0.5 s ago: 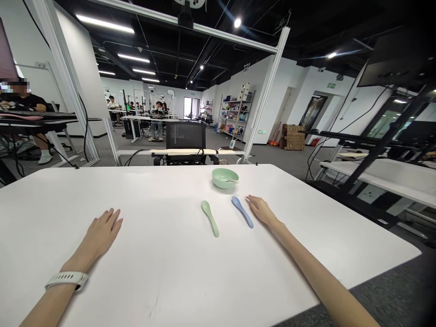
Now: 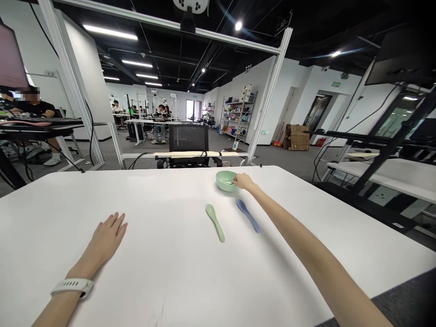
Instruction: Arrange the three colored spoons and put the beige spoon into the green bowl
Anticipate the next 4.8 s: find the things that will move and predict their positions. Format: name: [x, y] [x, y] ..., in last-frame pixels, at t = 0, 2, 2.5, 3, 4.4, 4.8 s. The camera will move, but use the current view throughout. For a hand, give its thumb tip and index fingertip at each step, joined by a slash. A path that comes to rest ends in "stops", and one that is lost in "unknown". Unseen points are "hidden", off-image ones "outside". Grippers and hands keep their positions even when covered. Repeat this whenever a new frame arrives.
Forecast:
beige spoon: [232, 182] [214, 209] [209, 212] [213, 221] stops
green spoon: [216, 222] [216, 215] [213, 210] [236, 192] hidden [273, 191]
left hand: [124, 224]/[123, 215] [195, 211]/[198, 212] [216, 212]/[216, 223] [214, 215]/[211, 220] [212, 215]/[213, 223] [213, 215]/[213, 224]
right hand: [234, 181]/[233, 183] [218, 219]/[220, 218] [219, 223]/[213, 221] [221, 215]/[231, 204] unknown

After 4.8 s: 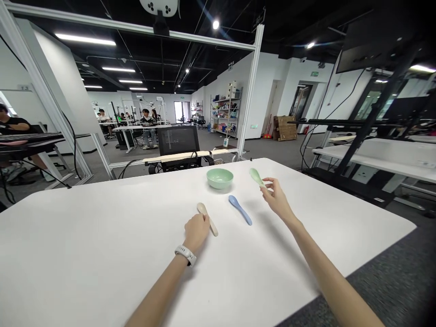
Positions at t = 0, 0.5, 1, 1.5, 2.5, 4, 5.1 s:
green spoon: [261, 183] [271, 196] stops
left hand: [205, 215]/[207, 224] [208, 215]/[208, 225] [208, 216]/[209, 226] [208, 216]/[207, 225] [208, 216]/[208, 225] [146, 216]/[146, 215] [119, 236]/[116, 225]
right hand: [259, 184]/[262, 181] [273, 196]/[270, 196] [274, 199]/[270, 198] [274, 199]/[270, 197] [274, 199]/[270, 197] [251, 194]/[246, 190] [244, 199]/[239, 196]

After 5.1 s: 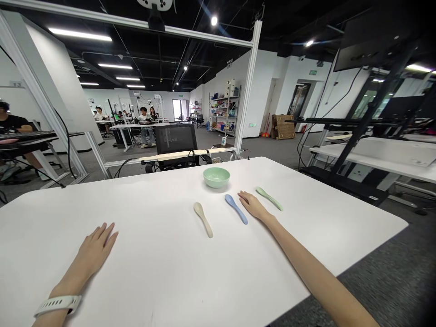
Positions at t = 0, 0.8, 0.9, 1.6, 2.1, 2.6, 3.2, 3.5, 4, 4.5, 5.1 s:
beige spoon: [204, 219] [204, 219] [204, 219] [217, 174] [218, 179] [220, 181] [220, 181] [224, 174] [231, 163] [268, 188] [240, 194]
green spoon: [269, 197] [269, 197] [269, 197] [269, 197] [269, 197] [269, 197] [269, 197] [269, 197] [267, 197] [266, 198] [237, 204]
right hand: [241, 198]/[236, 195] [212, 207]/[211, 202] [204, 217]/[204, 211] [220, 176]/[218, 179] [221, 175]/[221, 178] [241, 199]/[236, 194] [232, 180]/[228, 179] unknown

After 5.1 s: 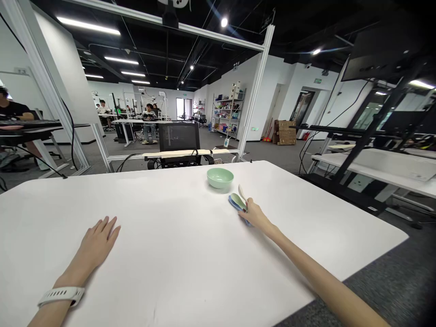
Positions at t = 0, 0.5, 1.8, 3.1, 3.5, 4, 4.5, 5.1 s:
beige spoon: [244, 196] [274, 190] [242, 200] [224, 201] [202, 215] stops
green spoon: [242, 205] [271, 198] [239, 208] stops
blue spoon: [238, 209] [267, 201] stops
right hand: [241, 212]/[245, 207] [270, 204]/[272, 198] [242, 210]/[243, 210] [229, 208]/[226, 211] [208, 222]/[204, 216] [203, 218]/[203, 217] stops

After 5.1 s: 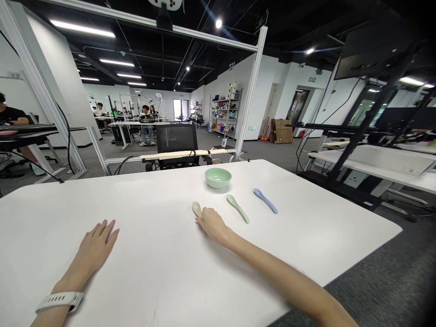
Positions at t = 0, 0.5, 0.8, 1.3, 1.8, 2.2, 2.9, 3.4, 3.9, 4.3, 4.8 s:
right hand: [199, 219]/[202, 218] [199, 219]/[202, 218] [198, 217]/[202, 217] [226, 199]/[227, 199] [238, 205]/[238, 205] [237, 205]/[237, 211] [215, 220]/[211, 207] [205, 234]/[199, 221] [205, 238]/[199, 220] [206, 239]/[199, 220] [235, 195]/[230, 190]

